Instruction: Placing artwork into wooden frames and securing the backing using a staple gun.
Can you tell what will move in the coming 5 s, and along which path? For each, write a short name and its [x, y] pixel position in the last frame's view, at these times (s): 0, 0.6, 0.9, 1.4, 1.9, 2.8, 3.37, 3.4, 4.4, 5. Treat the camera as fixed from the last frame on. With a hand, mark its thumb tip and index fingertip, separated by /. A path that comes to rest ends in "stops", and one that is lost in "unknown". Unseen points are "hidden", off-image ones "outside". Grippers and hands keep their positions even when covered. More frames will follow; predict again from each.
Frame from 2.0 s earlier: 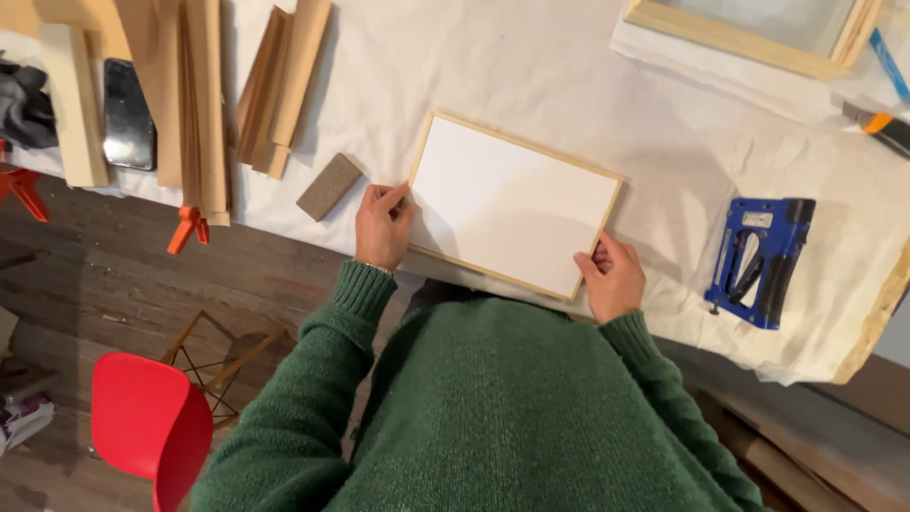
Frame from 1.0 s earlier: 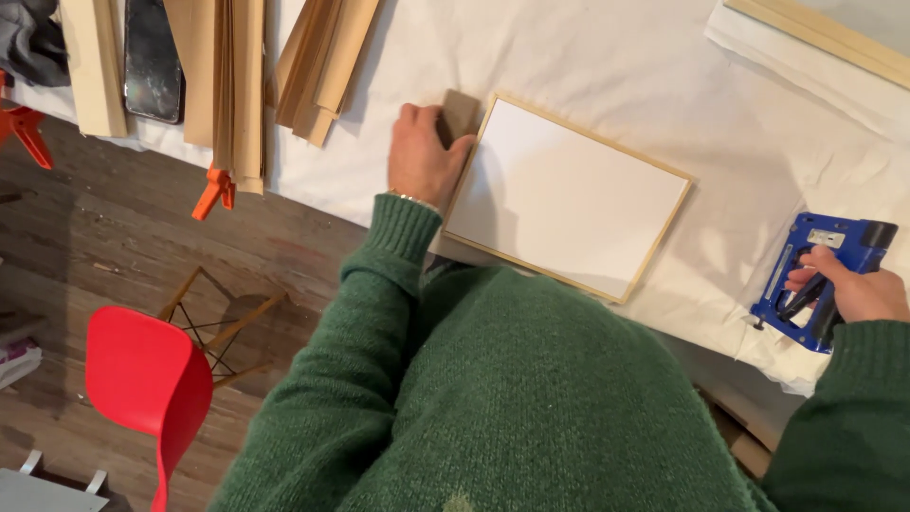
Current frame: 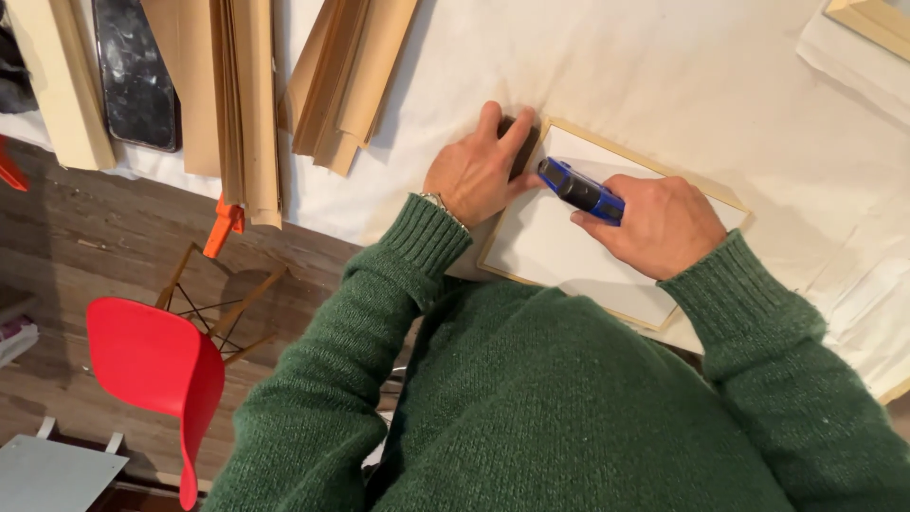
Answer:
blue staple gun: [583, 192] [574, 186] [572, 183] [574, 177] [550, 231] [559, 229] [557, 235] [557, 235] [747, 208] [743, 213]
small brown block: [518, 145] [520, 143] [523, 141] [520, 138] [499, 183] [478, 181] [751, 228] [746, 234] [734, 207] [733, 212]
left hand: [545, 184]/[524, 110] [538, 176]/[524, 113] [538, 172]/[522, 115] [538, 176]/[518, 114] [516, 218]/[502, 149] [471, 231]/[475, 136] [550, 294]/[530, 285] [542, 280]/[529, 274] [698, 203]/[706, 180] [698, 206]/[703, 190]
right hand: [576, 220]/[617, 217] [576, 213]/[607, 209] [577, 210]/[605, 208] [576, 207]/[607, 204] [554, 255]/[582, 246] [552, 260]/[591, 224] [769, 208]/[750, 219] [765, 216]/[750, 227] [702, 225]/[770, 203] [714, 224]/[768, 207]

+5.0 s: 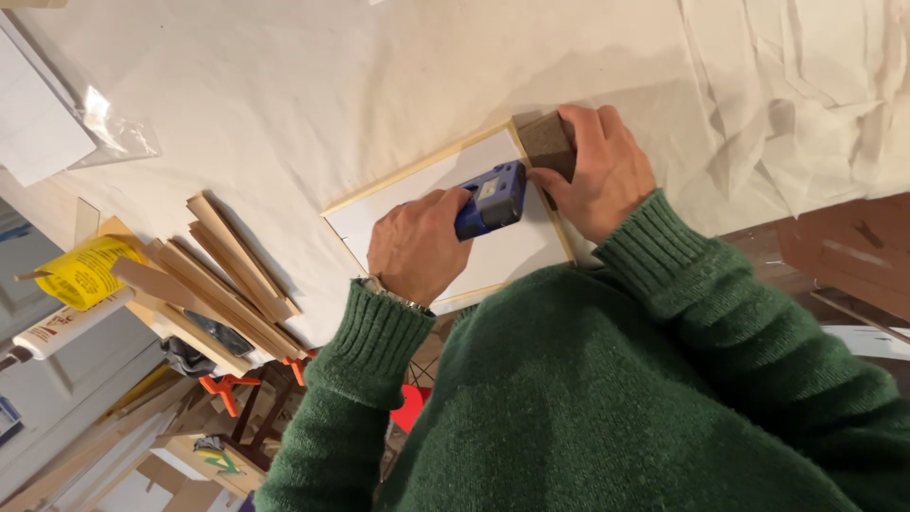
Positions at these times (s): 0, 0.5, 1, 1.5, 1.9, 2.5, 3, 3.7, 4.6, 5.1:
blue staple gun: [489, 202] [470, 211] [468, 211] [467, 208] [468, 206] [467, 204] [467, 208] [478, 235] [488, 247] [487, 248]
small brown block: [547, 146] [550, 151] [549, 155] [550, 157] [548, 162] [548, 163] [549, 167] [562, 191] stops
left hand: [465, 224]/[466, 199] [462, 229]/[463, 213] [462, 234]/[461, 221] [468, 237]/[467, 219] [467, 235]/[466, 216] [470, 236]/[465, 219] [477, 236]/[461, 226] [477, 264]/[473, 249] [486, 269]/[482, 261] [487, 271]/[483, 265]
right hand: [540, 177]/[563, 111] [536, 187]/[558, 109] [531, 179]/[557, 111] [528, 179]/[553, 116] [526, 198]/[543, 119] [526, 202]/[543, 119] [529, 204]/[543, 121] [560, 230]/[554, 145] [552, 233]/[549, 146] [551, 234]/[549, 153]

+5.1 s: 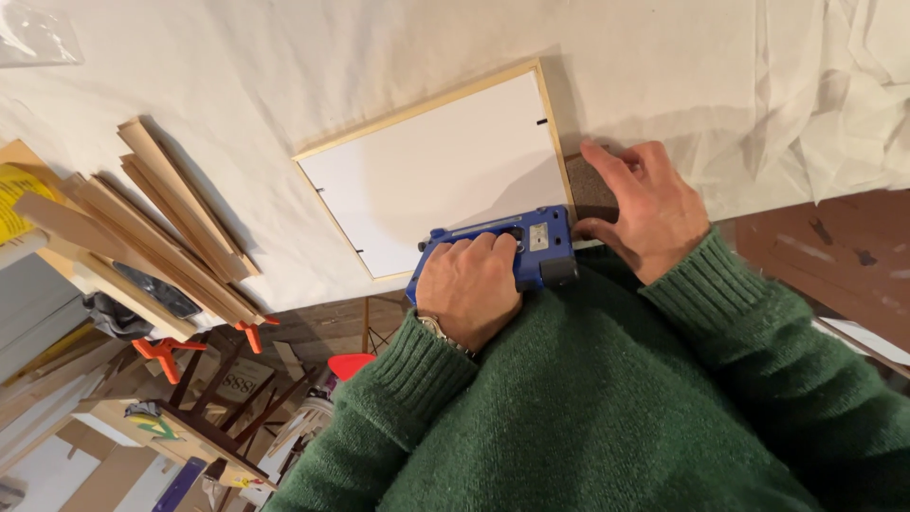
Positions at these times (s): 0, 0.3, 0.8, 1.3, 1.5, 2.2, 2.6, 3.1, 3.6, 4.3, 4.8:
blue staple gun: [516, 249] [518, 249] [449, 292] [420, 320] [396, 286] [422, 251] [413, 252] [415, 246] [449, 246] [511, 245] [481, 226]
small brown block: [591, 188] [596, 190] [633, 134] [316, 152] [312, 174] [349, 173] [361, 173] [359, 168] [363, 164] [348, 157] [428, 136]
left hand: [508, 270]/[502, 262] [509, 270]/[499, 266] [435, 328]/[431, 291] [404, 352]/[404, 317] [403, 344]/[396, 294] [377, 216]/[328, 154] [382, 211]/[354, 152] [377, 208]/[350, 148] [376, 206]/[349, 141] [350, 196]/[310, 144] [456, 175]/[433, 107]
right hand: [579, 234]/[590, 146] [580, 234]/[595, 149] [590, 191]/[614, 88] [332, 174]/[329, 123] [443, 243]/[444, 239] [409, 282]/[425, 272] [402, 282]/[417, 272] [403, 275]/[421, 269] [435, 270]/[453, 260] [497, 269]/[513, 255] [473, 261]/[486, 247]

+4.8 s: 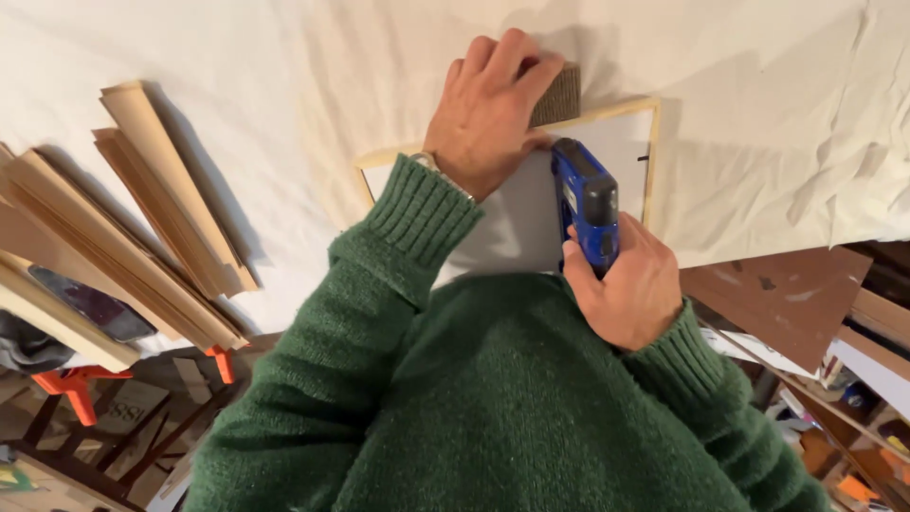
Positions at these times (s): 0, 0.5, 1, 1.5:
blue staple gun: [584, 206] [594, 197] [616, 212] [714, 209]
small brown block: [546, 97] [557, 92] [556, 110] [415, 332]
left hand: [547, 149]/[556, 65] [553, 146]/[572, 55] [543, 135]/[554, 70] [410, 327]/[373, 319]
right hand: [573, 244]/[584, 230] [579, 235]/[590, 225] [606, 242]/[607, 232] [708, 222]/[690, 215]

